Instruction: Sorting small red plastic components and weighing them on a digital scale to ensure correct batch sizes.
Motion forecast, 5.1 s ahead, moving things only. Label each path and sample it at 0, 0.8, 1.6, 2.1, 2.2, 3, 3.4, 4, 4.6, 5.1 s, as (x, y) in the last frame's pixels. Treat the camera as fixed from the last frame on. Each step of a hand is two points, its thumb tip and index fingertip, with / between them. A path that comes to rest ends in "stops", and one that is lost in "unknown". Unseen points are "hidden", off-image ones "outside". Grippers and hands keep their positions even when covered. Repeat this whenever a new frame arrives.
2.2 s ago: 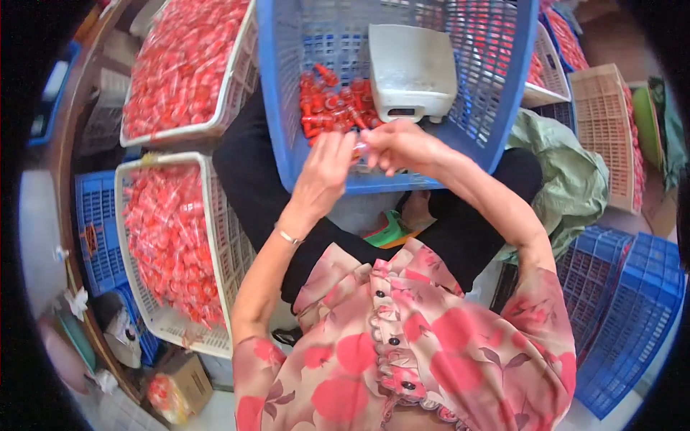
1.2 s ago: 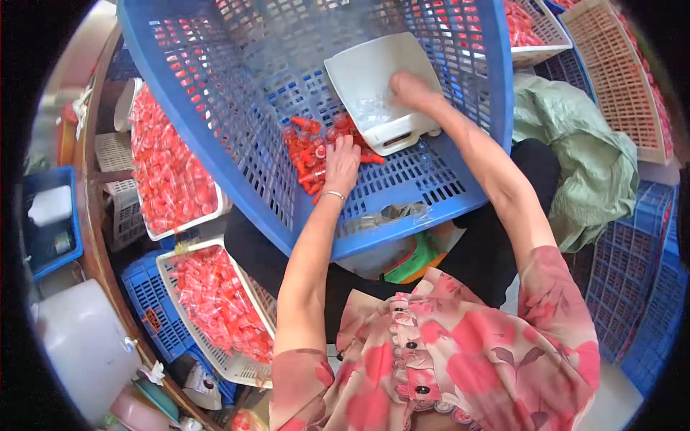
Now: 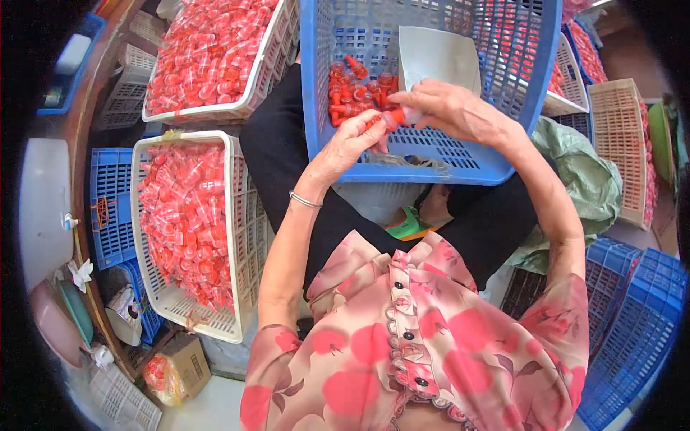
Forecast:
red plastic piece: (388, 120) (378, 149) (245, 183) hidden hidden hidden hidden hidden hidden hidden
red plastic piece: hidden hidden hidden hidden hidden (383, 116) (406, 135) (278, 161) hidden hidden
left hand: (385, 121)/(394, 126) (356, 157)/(366, 137) (246, 196)/(236, 183) (371, 97)/(368, 93) (370, 105)/(364, 103) (379, 116)/(392, 121) (396, 136)/(402, 150) (276, 175)/(257, 156) (374, 95)/(369, 86) (386, 63)/(388, 69)
right hand: (421, 120)/(400, 96) (375, 128)/(383, 154) (378, 117)/(372, 82) (436, 69)/(429, 63) (429, 77)/(422, 68) (413, 105)/(400, 90) (420, 137)/(408, 121) (398, 103)/(397, 98) (427, 83)/(428, 77) (446, 72)/(441, 62)

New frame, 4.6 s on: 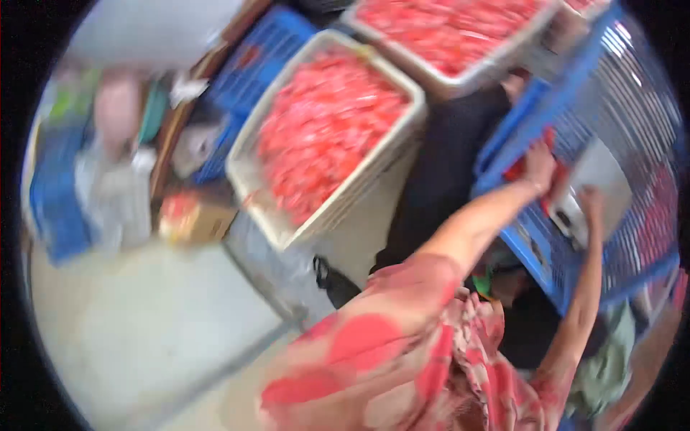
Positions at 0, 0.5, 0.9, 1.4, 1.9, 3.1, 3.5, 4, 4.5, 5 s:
red plastic piece: hidden hidden (554, 193) (555, 222) (367, 122) hidden hidden hidden hidden hidden
clear plastic cap: hidden hidden (578, 198) (567, 226) hidden hidden hidden hidden hidden hidden
red plastic piece: hidden hidden hidden hidden hidden hidden hidden (528, 183) (537, 183) (559, 184)
left hand: (533, 164)/(534, 154) (563, 153)/(559, 157) (549, 196)/(551, 197) (547, 225)/(555, 220) (375, 138)/(364, 125) (367, 158)/(364, 143) (525, 175)/(528, 168) (533, 176)/(533, 174) (534, 175)/(542, 186) (555, 184)/(558, 183)
right hand: (569, 185)/(572, 181) (591, 193)/(593, 182) (580, 205)/(583, 187) (562, 231)/(564, 216) (547, 215)/(545, 205) (573, 216)/(570, 210) (597, 212)/(597, 209) (552, 174)/(557, 167) (580, 180)/(581, 183) (581, 184)/(579, 177)

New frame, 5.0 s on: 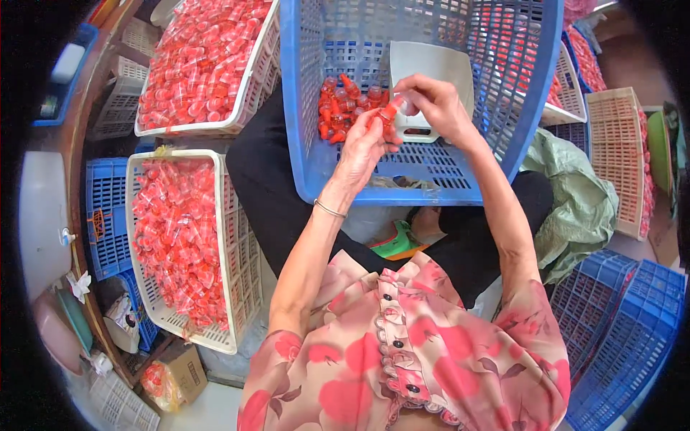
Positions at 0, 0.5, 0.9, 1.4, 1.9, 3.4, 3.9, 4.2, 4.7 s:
red plastic piece: (386, 112) (397, 149) (407, 156) (371, 170) (337, 200) hidden hidden hidden hidden
clear plastic cap: (405, 102) (414, 136) (420, 150) hidden hidden hidden hidden hidden hidden
red plastic piece: hidden hidden hidden hidden hidden (390, 134) (377, 167) (203, 201) hidden
left hand: (378, 118)/(387, 111) (384, 150)/(403, 149) (401, 160)/(408, 157) (373, 176)/(370, 158) (329, 208)/(328, 194) (379, 132)/(392, 137) (354, 174)/(369, 155) (218, 210)/(205, 198) (365, 133)/(365, 131)
right hand: (407, 92)/(401, 88) (417, 150)/(405, 128) (417, 164)/(408, 142) (384, 159)/(381, 161) (361, 197)/(353, 174) (412, 131)/(398, 111) (383, 147)/(371, 162) (417, 92)/(424, 84) (426, 92)/(424, 79)

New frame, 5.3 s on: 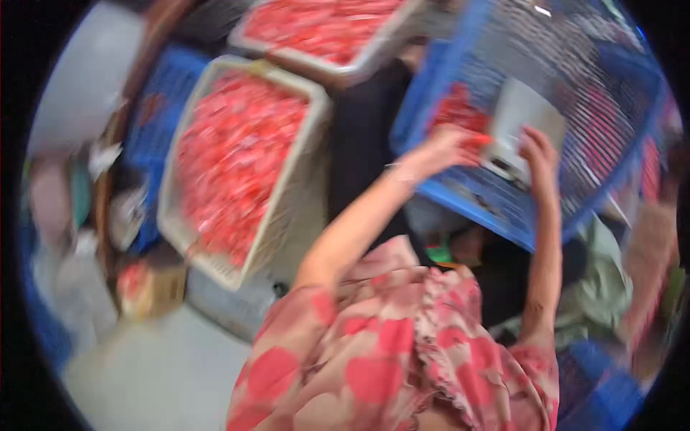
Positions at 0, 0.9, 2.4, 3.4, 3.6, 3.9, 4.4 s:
red plastic piece: (474, 141) (461, 202) hidden hidden hidden hidden hidden
red plastic piece: hidden hidden hidden (488, 142) (497, 153) (494, 184) (454, 193)
left hand: (477, 142)/(488, 142) (441, 197)/(462, 186) (446, 128)/(442, 122) (490, 131)/(495, 143) (495, 140)/(499, 154) (494, 190)/(493, 179) (455, 188)/(453, 176)
right hand: (529, 142)/(524, 130) (474, 183)/(455, 199) (488, 116)/(485, 111) (511, 122)/(508, 109) (513, 146)/(509, 135) (505, 176)/(499, 187) (471, 191)/(474, 175)

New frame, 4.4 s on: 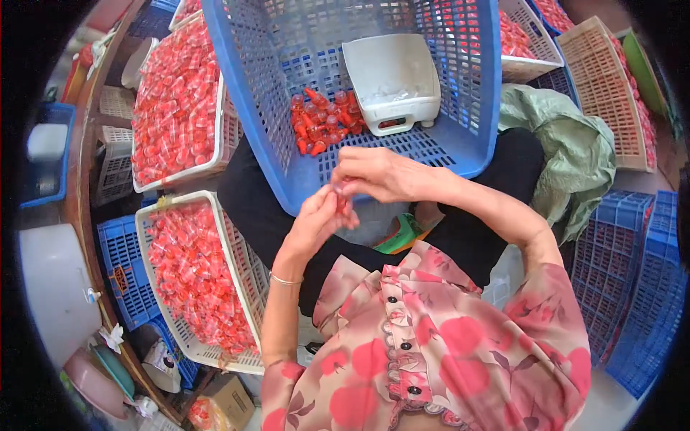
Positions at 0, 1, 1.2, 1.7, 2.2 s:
red plastic piece: hidden hidden hidden (379, 109) (353, 181)
left hand: (343, 191)/(337, 181) (349, 110)/(347, 102) (353, 110)/(350, 105) (369, 113)/(361, 115) (345, 174)/(363, 175)
right hand: (345, 188)/(340, 171) (406, 55)/(401, 41) (402, 57)/(400, 46) (409, 80)/(398, 73) (351, 164)/(341, 156)

